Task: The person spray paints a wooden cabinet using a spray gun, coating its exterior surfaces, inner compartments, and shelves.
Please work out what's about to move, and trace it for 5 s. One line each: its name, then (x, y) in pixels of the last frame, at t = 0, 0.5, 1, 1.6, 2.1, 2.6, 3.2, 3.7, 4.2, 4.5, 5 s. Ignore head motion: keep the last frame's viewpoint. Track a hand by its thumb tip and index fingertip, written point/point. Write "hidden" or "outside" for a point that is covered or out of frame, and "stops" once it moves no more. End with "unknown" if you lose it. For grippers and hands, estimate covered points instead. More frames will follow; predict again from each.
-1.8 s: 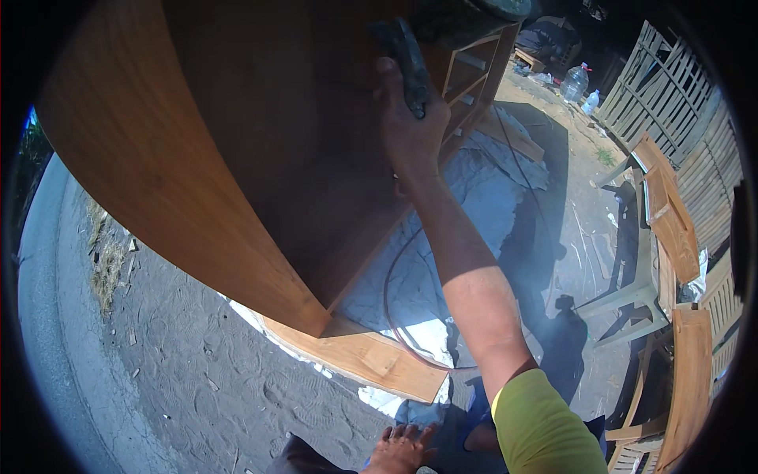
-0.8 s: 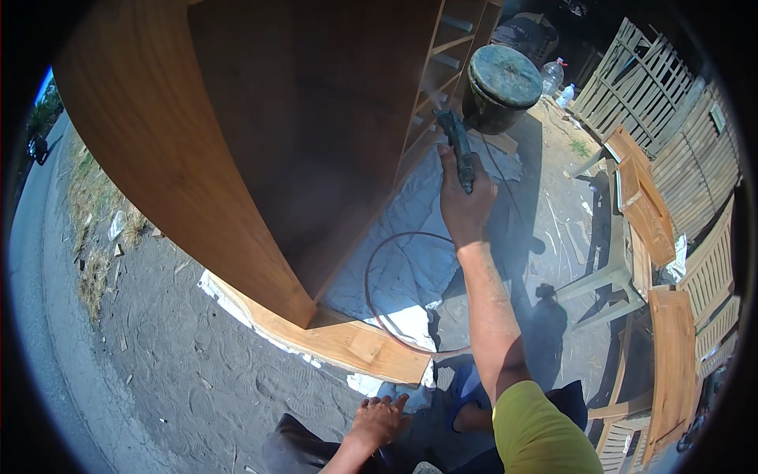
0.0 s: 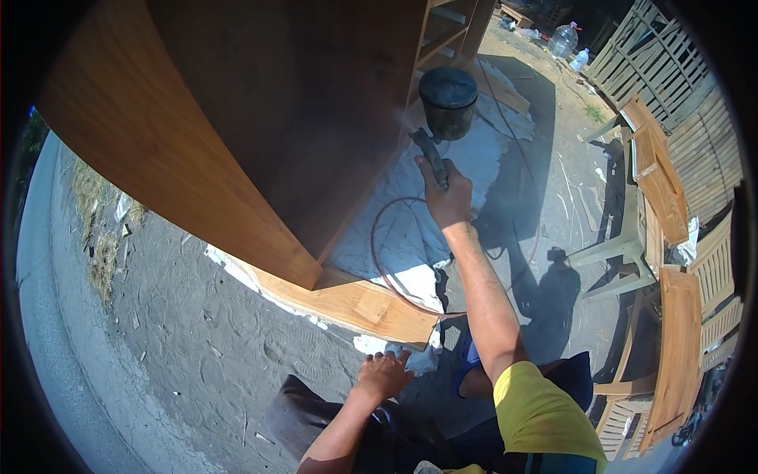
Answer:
spray gun with metal paint cup: (442, 118) (464, 108) (432, 75) outside (318, 9) (325, 72) (346, 82) (369, 107) (411, 97) (432, 136) (499, 56)
left hand: (412, 373)/(406, 352) (413, 372)/(405, 350) (446, 338)/(431, 319) (474, 384)/(442, 368) (482, 407)/(455, 390) (447, 431)/(419, 412) (420, 424)/(395, 400) (392, 412)/(371, 386) (381, 394)/(364, 371) (388, 393)/(370, 375) (426, 419)/(410, 408)
right hand: (420, 163)/(432, 176) (433, 144)/(439, 154) (421, 118)/(426, 125) (332, 47)/(344, 46) (320, 59)/(340, 57) (329, 111)/(342, 106) (349, 123)/(370, 121) (367, 143)/(382, 138) (404, 138)/(416, 141) (424, 175)/(435, 182) (484, 103)/(491, 124)

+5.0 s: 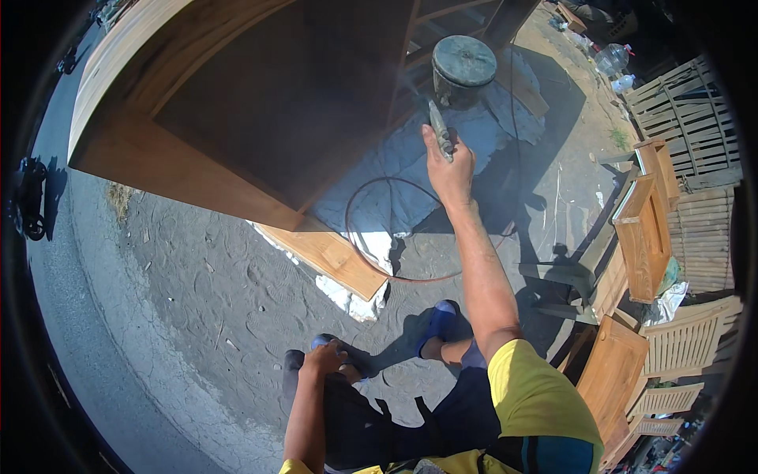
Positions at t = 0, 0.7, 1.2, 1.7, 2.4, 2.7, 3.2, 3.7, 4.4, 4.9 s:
spray gun with metal paint cup: (456, 85) (407, 86) (545, 144) (630, 139) (650, 136) (640, 130) (631, 145) (617, 127) (607, 136) (419, 147)
left hand: (345, 355)/(338, 343) (367, 419)/(345, 409) (371, 423)/(356, 417) outside (356, 463)/(368, 464) (285, 419)/(297, 420) (312, 424)/(317, 423) (360, 440)/(360, 438) (366, 434)/(360, 430) (357, 439)/(331, 416)
right hand: (421, 130)/(432, 145) (389, 127)/(399, 136) (514, 192)/(505, 212) (616, 189)/(596, 207) (633, 194)/(604, 221) (619, 207)/(591, 234) (590, 229)/(562, 254) (591, 202)/(566, 225) (588, 210)/(577, 222) (402, 203)/(415, 210)

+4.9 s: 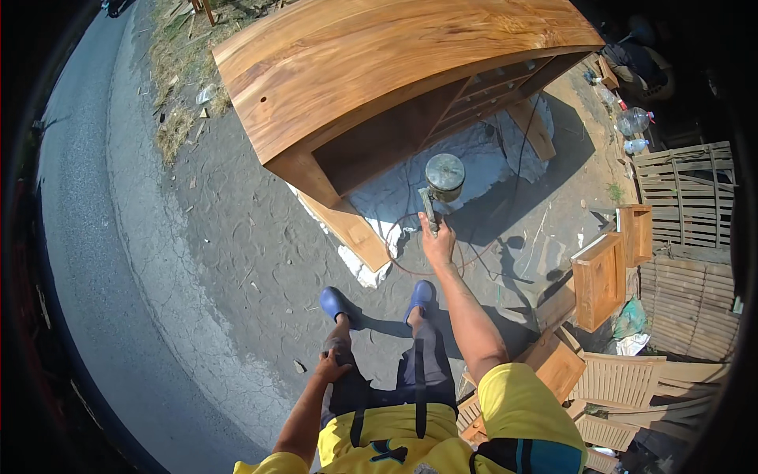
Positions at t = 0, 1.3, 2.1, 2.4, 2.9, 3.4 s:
spray gun with metal paint cup: (441, 186) (422, 130) (403, 81) (403, 80) (436, 95) (473, 150)
left hand: (352, 365)/(336, 346) (325, 263)/(316, 254) (318, 268)/(309, 260) (314, 271)/(305, 264) (314, 268)/(305, 260) (317, 256)/(309, 248)
right hand: (423, 216)/(429, 220) (406, 149)/(413, 153) (387, 104)/(397, 100) (385, 104)/(395, 103) (402, 103)/(407, 104) (441, 161)/(448, 162)

